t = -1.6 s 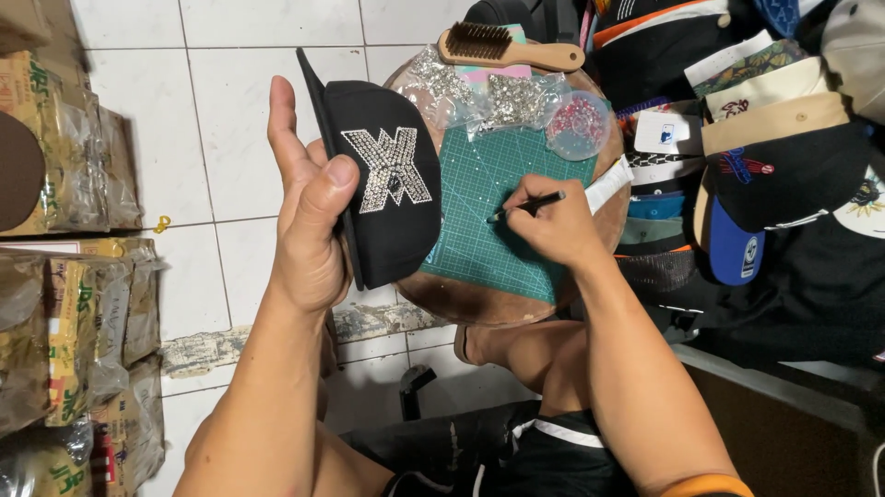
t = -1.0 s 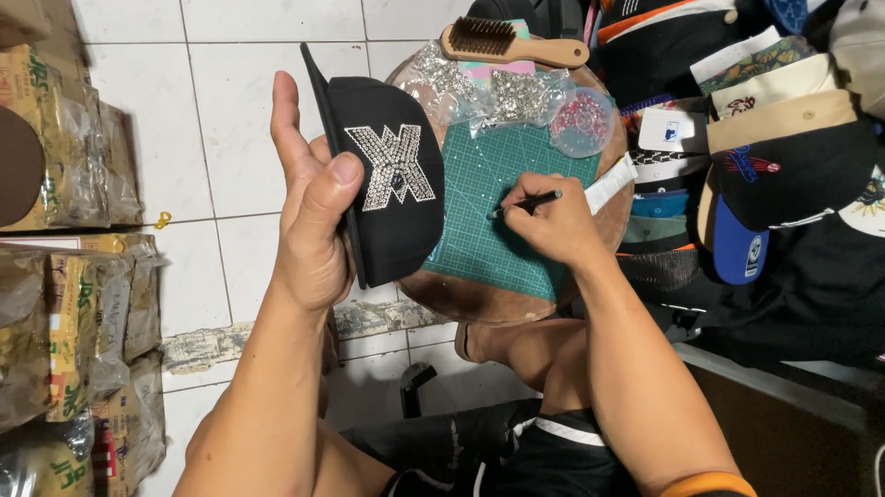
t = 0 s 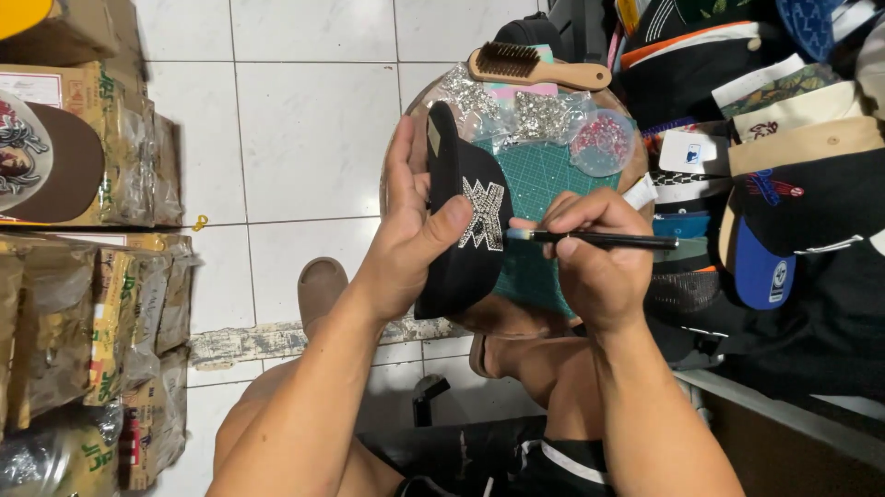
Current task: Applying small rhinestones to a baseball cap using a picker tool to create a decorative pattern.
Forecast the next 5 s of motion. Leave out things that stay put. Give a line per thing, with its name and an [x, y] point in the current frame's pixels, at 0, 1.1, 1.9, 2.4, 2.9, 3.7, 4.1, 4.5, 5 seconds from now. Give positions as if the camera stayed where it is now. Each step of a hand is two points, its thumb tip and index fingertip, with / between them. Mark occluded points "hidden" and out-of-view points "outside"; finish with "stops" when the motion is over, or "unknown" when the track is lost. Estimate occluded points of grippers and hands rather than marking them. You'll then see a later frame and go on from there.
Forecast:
black cap with rhinestone logo: [463, 207] [460, 200] [459, 198] [459, 198] [466, 215] [409, 179] [416, 182] stops
black picker pen with blue tip: [592, 239] [552, 255] [553, 253] [552, 254] [571, 256] [527, 209] [511, 202] [549, 193] [619, 184]
left hand: [460, 202]/[405, 120] [466, 209]/[412, 120] [465, 209]/[409, 122] [463, 210]/[406, 121] [434, 206]/[411, 116] [366, 174]/[322, 85] [379, 176]/[334, 88] stops
right hand: [560, 242]/[557, 231] [518, 241]/[518, 244] [519, 240]/[518, 243] [513, 238]/[516, 244] [534, 243]/[533, 245] [511, 215]/[503, 207] [513, 200]/[502, 205] [547, 200]/[533, 196] [592, 174]/[567, 164]

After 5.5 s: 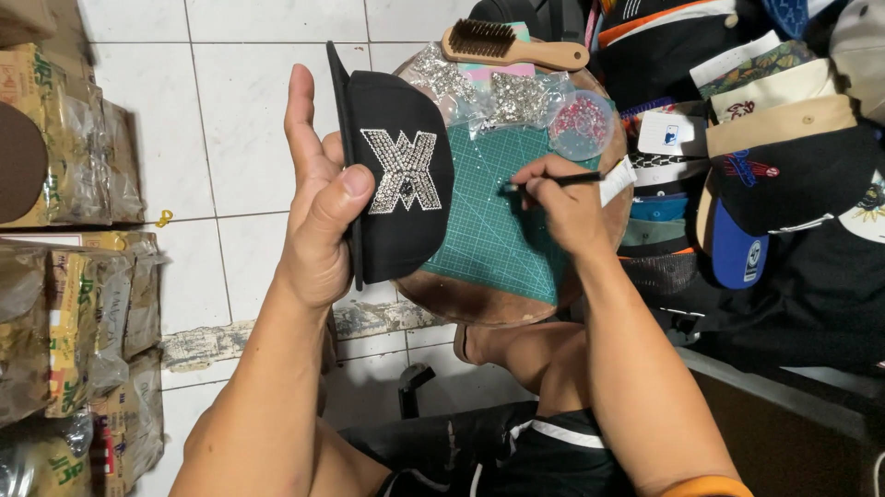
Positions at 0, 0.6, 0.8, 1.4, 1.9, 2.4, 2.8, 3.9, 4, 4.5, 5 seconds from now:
black cap with rhinestone logo: [394, 173] [394, 173] [394, 174] [437, 205] [450, 194] [449, 189] [450, 189] [434, 201] [411, 187] [372, 163] [379, 164]
black picker pen with blue tip: [555, 182] [531, 191] [532, 191] [594, 212] [546, 239] [542, 240] [548, 237] [678, 195] [682, 166] [535, 195] [535, 191]
left hand: [363, 173]/[301, 70] [365, 175]/[299, 71] [365, 175]/[300, 72] [418, 186]/[367, 96] [450, 197]/[392, 101] [451, 200]/[394, 104] [450, 199]/[392, 102] [417, 191]/[365, 91] [379, 181]/[324, 83] [312, 143]/[265, 63] [329, 144]/[281, 63]
right hand: [532, 182]/[516, 183] [517, 194]/[514, 198] [517, 195]/[512, 197] [565, 217]/[571, 209] [511, 230]/[516, 230] [506, 231]/[511, 231] [514, 229]/[518, 228] [638, 180]/[657, 169] [664, 148]/[661, 126] [519, 204]/[516, 201] [515, 198]/[520, 200]

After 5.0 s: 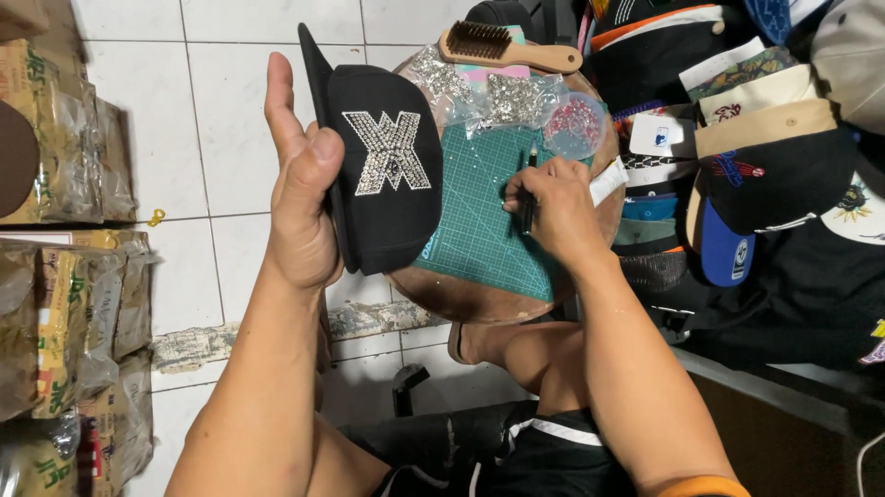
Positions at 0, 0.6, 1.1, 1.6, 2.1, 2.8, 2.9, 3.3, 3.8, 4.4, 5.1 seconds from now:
black cap with rhinestone logo: [379, 160] [382, 162] [384, 164] [391, 165] [391, 167] [393, 165] [390, 166] [394, 166] [391, 166] [411, 180] [410, 179]
black picker pen with blue tip: [530, 191] [534, 189] [553, 184] [544, 189] [519, 186] [573, 177] [582, 175] [582, 184] [561, 190] [610, 179] [564, 181]
left hand: [331, 138]/[281, 60] [339, 140]/[285, 58] [343, 144]/[288, 59] [355, 150]/[296, 62] [356, 151]/[298, 64] [358, 155]/[298, 62] [354, 151]/[295, 63] [355, 152]/[296, 64] [352, 153]/[296, 62] [381, 165]/[321, 79] [379, 167]/[322, 75]
right hand: [510, 197]/[515, 199] [515, 201]/[515, 198] [519, 190]/[534, 189] [515, 200]/[522, 191] [512, 190]/[504, 196] [551, 183]/[560, 177] [562, 177]/[570, 171] [563, 178]/[552, 178] [546, 187]/[546, 194] [593, 170]/[587, 165] [547, 185]/[541, 191]

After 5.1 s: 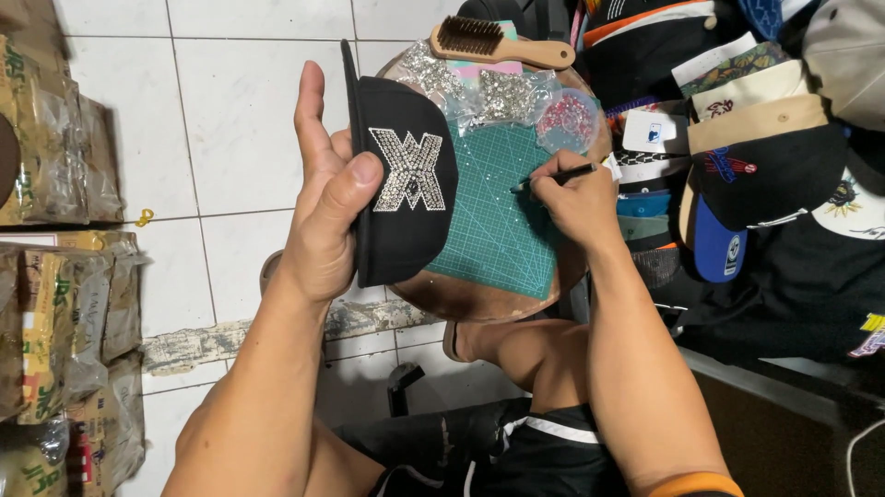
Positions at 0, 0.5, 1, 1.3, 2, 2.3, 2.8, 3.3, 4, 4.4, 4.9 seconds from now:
black cap with rhinestone logo: [401, 177] [400, 175] [402, 175] [402, 175] [414, 188] [434, 195] [437, 184] [435, 182] [438, 182] [434, 189] [402, 173]
black picker pen with blue tip: [557, 178] [561, 174] [547, 182] [545, 183] [596, 174] [564, 205] [533, 224] [526, 224] [530, 222] [666, 173] [536, 204]
left hand: [368, 164]/[310, 70] [367, 163]/[309, 69] [373, 163]/[311, 70] [372, 163]/[312, 68] [393, 167]/[336, 79] [421, 176]/[369, 90] [436, 186]/[378, 89] [441, 187]/[377, 92] [442, 188]/[380, 90] [396, 177]/[362, 83] [359, 158]/[312, 67]
right hand: [541, 181]/[535, 188] [542, 175]/[538, 179] [529, 187]/[525, 187] [530, 189]/[525, 189] [577, 174]/[574, 174] [536, 204]/[534, 204] [499, 214]/[497, 214] [492, 213]/[491, 213] [494, 213]/[492, 211] [644, 163]/[649, 148] [525, 219]/[519, 203]

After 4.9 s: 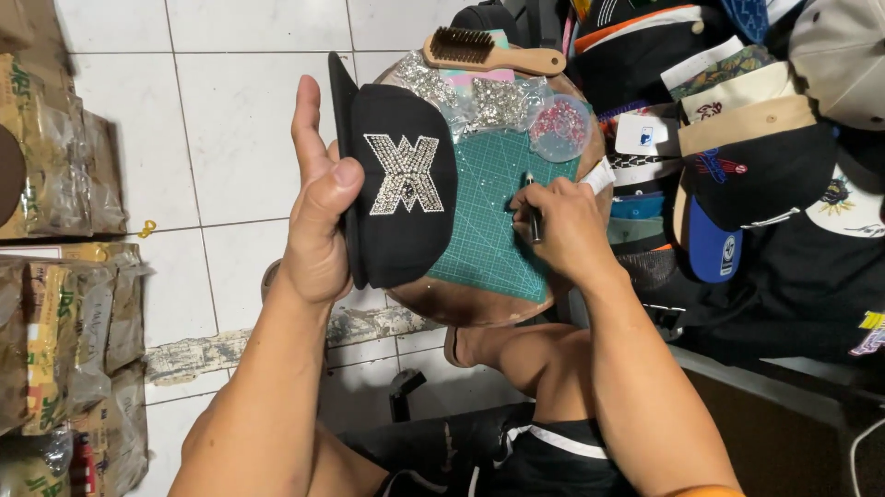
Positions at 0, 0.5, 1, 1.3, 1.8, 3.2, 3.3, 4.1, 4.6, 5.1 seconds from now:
black cap with rhinestone logo: [397, 181] [390, 178] [373, 174] [370, 174] [373, 176] [433, 208] [433, 209] [423, 193] stops
black picker pen with blue tip: [532, 208] [524, 208] [540, 174] [549, 176] [520, 186] [557, 211] [548, 217] [522, 226] [530, 226] [521, 230]
left hand: [353, 167]/[308, 81] [344, 165]/[301, 79] [329, 169]/[281, 75] [325, 169]/[276, 74] [332, 170]/[283, 79] [420, 189]/[374, 105] [423, 191]/[374, 105] [429, 198]/[371, 107] stops
right hand: [522, 224]/[516, 208] [518, 218]/[512, 211] [501, 184]/[524, 170] [522, 167]/[508, 155] [503, 181]/[500, 188] [525, 209]/[532, 204] [515, 215]/[519, 213] [487, 218]/[491, 215] [495, 217]/[503, 217] [488, 222]/[490, 219]

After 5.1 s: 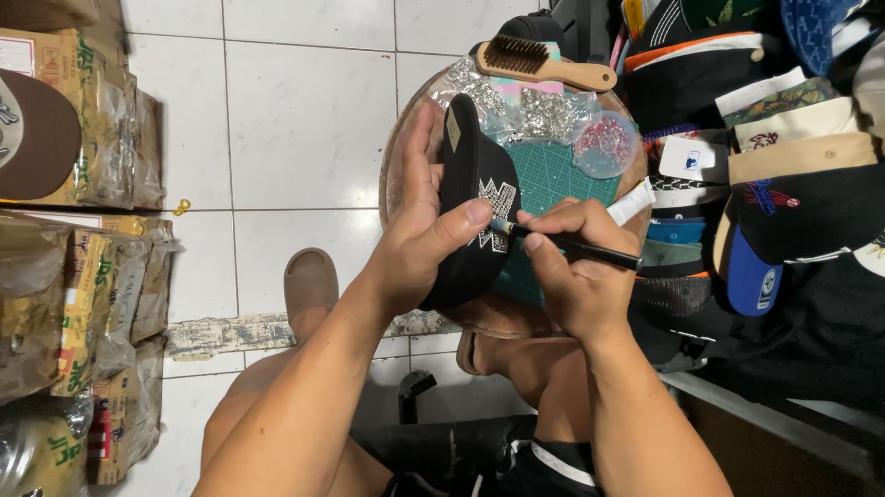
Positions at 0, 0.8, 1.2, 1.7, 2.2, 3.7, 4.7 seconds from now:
black cap with rhinestone logo: [476, 197] [481, 200] [479, 200] [479, 200] [478, 204] [424, 180] [434, 186]
black picker pen with blue tip: [566, 243] [566, 244] [565, 245] [564, 247] [632, 217] [572, 184] [597, 177]
left hand: [480, 203]/[428, 109] [474, 214]/[431, 105] [474, 214]/[429, 106] [475, 215]/[430, 108] [466, 211]/[429, 109] [395, 180]/[345, 78] [407, 182]/[357, 86]
right hand: [533, 232]/[534, 230] [530, 232]/[534, 232] [527, 233]/[532, 233] [527, 235]/[532, 236] [614, 216]/[613, 214] [553, 183]/[552, 187] [576, 179]/[581, 178]

